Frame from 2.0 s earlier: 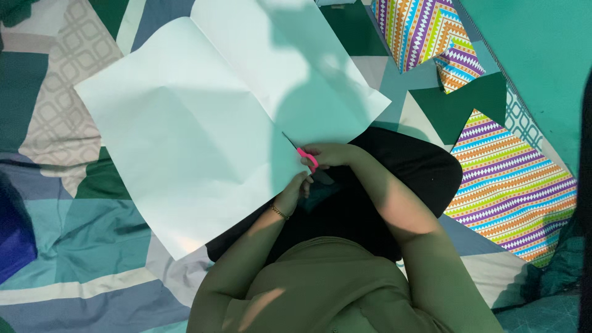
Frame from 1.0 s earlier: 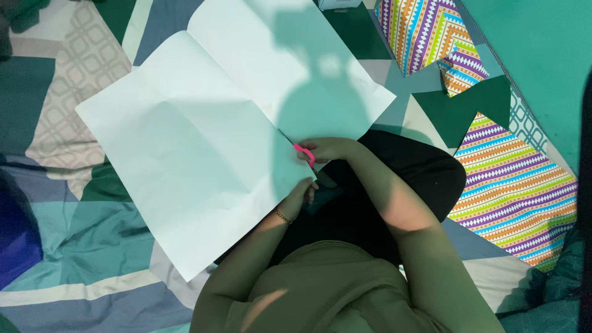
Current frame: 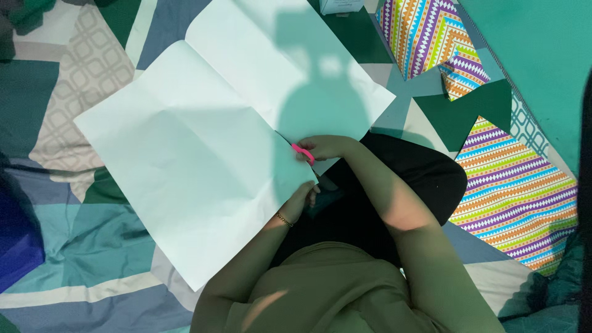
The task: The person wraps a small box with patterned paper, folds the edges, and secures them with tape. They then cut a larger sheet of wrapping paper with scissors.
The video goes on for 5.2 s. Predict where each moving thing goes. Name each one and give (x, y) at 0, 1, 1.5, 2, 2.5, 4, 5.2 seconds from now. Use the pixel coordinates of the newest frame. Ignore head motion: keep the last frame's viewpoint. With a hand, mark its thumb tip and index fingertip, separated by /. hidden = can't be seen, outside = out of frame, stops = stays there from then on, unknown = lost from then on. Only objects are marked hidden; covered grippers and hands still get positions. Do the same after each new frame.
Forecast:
large white paper sheet: (237, 121) (240, 127) (239, 126) (240, 125) (238, 125) (242, 134) (252, 125)
pink-handled scissors: (297, 149) (292, 145) (289, 143) (287, 141) (285, 140) (281, 138) (395, 91)
right hand: (296, 158)/(302, 160) (292, 155)/(295, 156) (287, 153)/(295, 154) (285, 149)/(293, 152) (281, 149)/(287, 149) (279, 148)/(286, 146) (375, 94)/(390, 87)

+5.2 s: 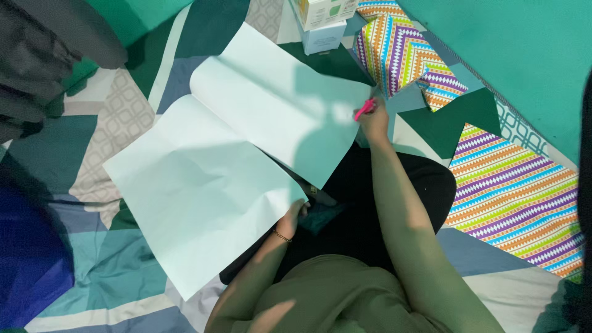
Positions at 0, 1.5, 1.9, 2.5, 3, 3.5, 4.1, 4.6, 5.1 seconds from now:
large white paper sheet: (242, 148) (329, 143) (311, 136) (297, 135) stops
pink-handled scissors: (368, 105) (477, 190) (503, 185) (321, 146) (316, 148) (309, 149) (303, 139) stops
left hand: (299, 199)/(307, 208) (225, 125)/(200, 123) (206, 137)/(203, 136) (304, 229)/(308, 191) (311, 222)/(315, 195) (296, 214)/(299, 188) (300, 224)/(305, 196) stops
right hand: (351, 110)/(364, 103) (456, 177)/(475, 183) (479, 171)/(506, 176) (316, 158)/(317, 151) (316, 155)/(314, 159) (307, 146)/(315, 170) (299, 139)/(313, 159) (300, 130)/(307, 159) (299, 141)/(305, 152)

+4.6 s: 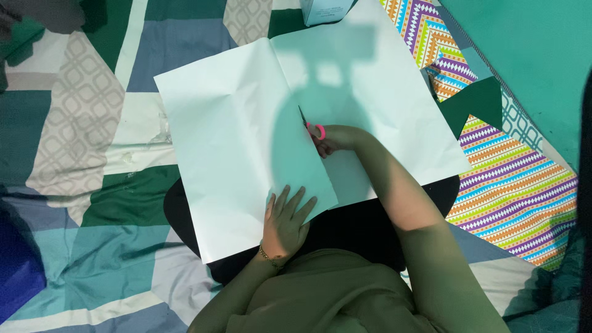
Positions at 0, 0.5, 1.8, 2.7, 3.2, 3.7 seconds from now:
pink-handled scissors: (310, 128) (309, 129) (307, 128) (303, 120) (300, 113) (297, 108)
left hand: (308, 224)/(314, 198) (306, 223)/(313, 198) (310, 228)/(316, 202) (310, 230)/(317, 206) stops
right hand: (307, 123)/(313, 153) (305, 134)/(310, 145) (302, 133)/(305, 140) (298, 127)/(307, 134) (298, 123)/(302, 127) (294, 116)/(302, 122)

